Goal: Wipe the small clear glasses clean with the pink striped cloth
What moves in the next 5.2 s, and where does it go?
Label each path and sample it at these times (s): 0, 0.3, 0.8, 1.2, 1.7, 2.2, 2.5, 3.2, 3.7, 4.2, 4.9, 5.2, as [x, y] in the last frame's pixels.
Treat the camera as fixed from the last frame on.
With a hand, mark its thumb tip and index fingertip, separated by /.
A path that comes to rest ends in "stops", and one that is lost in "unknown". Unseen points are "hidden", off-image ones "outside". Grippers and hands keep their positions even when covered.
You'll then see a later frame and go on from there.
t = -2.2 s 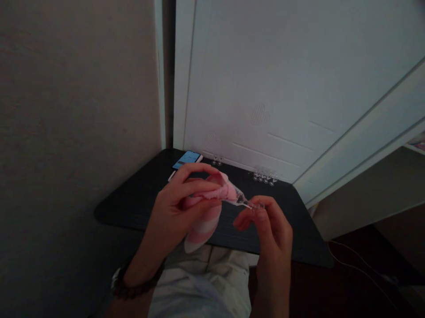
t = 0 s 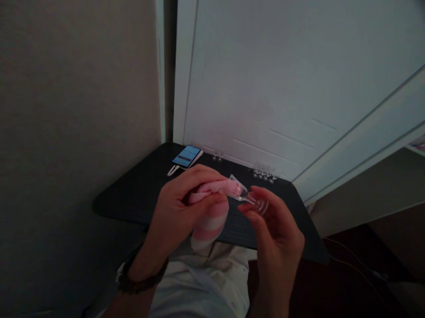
small clear stemmed glass: [246, 194] [247, 199] [243, 193] [250, 200] [238, 188] [242, 195] [233, 187] [239, 194] [240, 200] [238, 196] stops
left hand: [222, 194]/[227, 186] [225, 199]/[229, 191] [223, 192]/[225, 186] [231, 207]/[231, 195] [219, 187]/[221, 180] [223, 193]/[225, 185] [219, 185]/[219, 179] [222, 192]/[223, 184] [222, 196]/[224, 189] [220, 193]/[221, 183] [212, 196]/[221, 187] [216, 192]/[221, 185]
right hand: [248, 212]/[255, 192] [258, 209]/[253, 197] [250, 211]/[258, 193] [264, 207]/[256, 216] [245, 209]/[253, 185] [250, 206]/[245, 207] [243, 208]/[251, 187] [247, 208]/[255, 189] [252, 208]/[248, 203] [242, 212]/[251, 198] [249, 209]/[249, 206] [247, 210]/[252, 197]

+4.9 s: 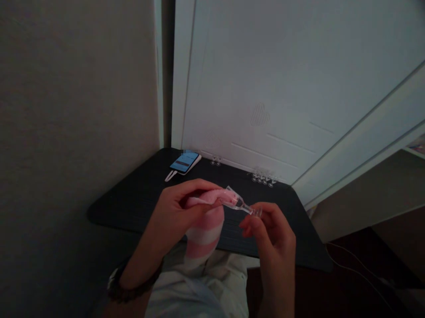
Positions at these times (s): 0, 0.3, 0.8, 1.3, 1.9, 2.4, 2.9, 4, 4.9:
pink and white striped cloth: [205, 225] [205, 220] [201, 222] [199, 223] [198, 214] [203, 225] [209, 227] [210, 215] [218, 221]
small clear stemmed glass: [241, 203] [240, 202] [234, 203] [229, 207] [229, 203] [233, 202] [242, 201] [239, 201] [260, 198]
left hand: [212, 203]/[220, 194] [216, 199]/[220, 192] [211, 193]/[215, 188] [209, 190]/[214, 188] [203, 183]/[207, 177] [212, 189]/[216, 183] [207, 192]/[214, 185] [212, 187]/[219, 186] [218, 209]/[223, 204]
right hand: [250, 217]/[250, 213] [247, 218]/[252, 204] [236, 222]/[242, 215] [231, 224]/[231, 237] [236, 223]/[231, 235] [240, 220]/[233, 231] [254, 216]/[241, 227] [247, 218]/[238, 224] [264, 219]/[253, 218]

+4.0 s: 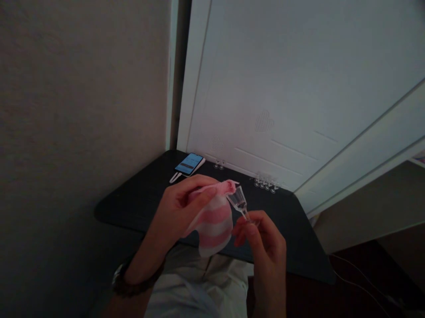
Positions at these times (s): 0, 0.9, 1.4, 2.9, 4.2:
pink and white striped cloth: [212, 216] [219, 223] [221, 204] [203, 218] [201, 228]
small clear stemmed glass: [240, 204] [260, 202] [271, 200] [231, 207] [231, 208]
left hand: [215, 190]/[222, 189] [219, 211]/[225, 207] [205, 193]/[205, 197] [215, 188]/[216, 190] [213, 199]/[221, 184]
right hand: [247, 221]/[239, 227] [264, 223]/[253, 222] [274, 218]/[263, 215] [231, 224]/[227, 227] [234, 228]/[230, 229]

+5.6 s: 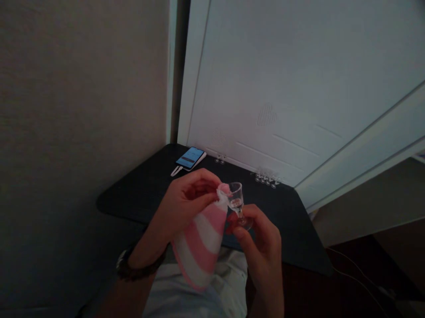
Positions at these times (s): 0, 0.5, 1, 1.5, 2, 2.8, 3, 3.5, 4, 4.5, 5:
pink and white striped cloth: [201, 237] [201, 214] [203, 217] [202, 226] [191, 224] [191, 225] [200, 225] [201, 224] [201, 223] [204, 216] [214, 222]
small clear stemmed glass: [236, 203] [229, 204] [235, 201] [235, 202] [229, 205] [228, 206] [230, 206] [231, 205] [231, 207] [231, 201] [241, 203]
left hand: [220, 194]/[220, 188] [216, 186]/[221, 185] [218, 191]/[229, 187] [216, 193]/[229, 191] [211, 192]/[216, 190] [208, 193]/[217, 196] [209, 196]/[221, 195] [214, 196]/[223, 197] [215, 200]/[224, 201] [217, 193]/[229, 198] [226, 199]/[235, 200]
right hand: [233, 227]/[232, 225] [232, 227]/[230, 226] [239, 222]/[234, 224] [239, 223]/[234, 225] [234, 228]/[231, 229] [231, 228]/[230, 226] [233, 227]/[233, 224] [233, 226]/[233, 222] [232, 227]/[233, 222] [251, 213]/[232, 208] [256, 214]/[245, 209]

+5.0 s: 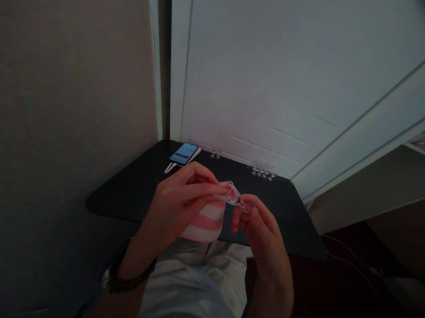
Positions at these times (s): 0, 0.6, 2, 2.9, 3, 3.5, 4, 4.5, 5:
pink and white striped cloth: [207, 218] [210, 220] [214, 228] [235, 175] [241, 165] [254, 116] [236, 123] stops
small clear stemmed glass: [235, 197] [238, 198] [244, 205] [259, 161] [265, 149] [266, 114] [256, 120] [250, 119] [250, 118]
left hand: [218, 193]/[228, 194] [223, 196]/[232, 191] [229, 206]/[243, 204] [245, 159]/[257, 160] [248, 151]/[260, 151] [253, 115]/[257, 112] [239, 116]/[238, 119] [237, 117]/[237, 119] [239, 121]/[241, 116]
right hand: [250, 208]/[239, 203] [245, 216]/[242, 214] [258, 217]/[253, 218] [263, 159]/[262, 163] [267, 149]/[269, 152] [264, 118]/[272, 111] [259, 119]/[260, 119] [250, 121]/[254, 119] [251, 120]/[254, 117]

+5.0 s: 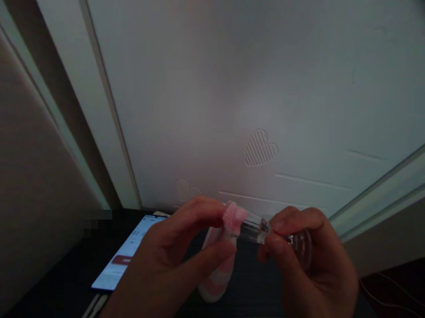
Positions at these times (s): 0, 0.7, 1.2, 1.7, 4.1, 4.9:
pink and white striped cloth: [219, 252] [208, 273] [210, 264] hidden [198, 281] [199, 289]
small clear stemmed glass: [262, 231] [258, 234] [263, 236] [262, 234] [275, 247] [270, 245]
left hand: [229, 242]/[234, 214] [229, 236]/[232, 234] [230, 223]/[230, 223] unknown
right hand: [265, 235]/[278, 238] [261, 238]/[272, 241] [267, 241]/[275, 243] [266, 242]/[274, 246] [286, 256]/[284, 269] [276, 253]/[280, 267]

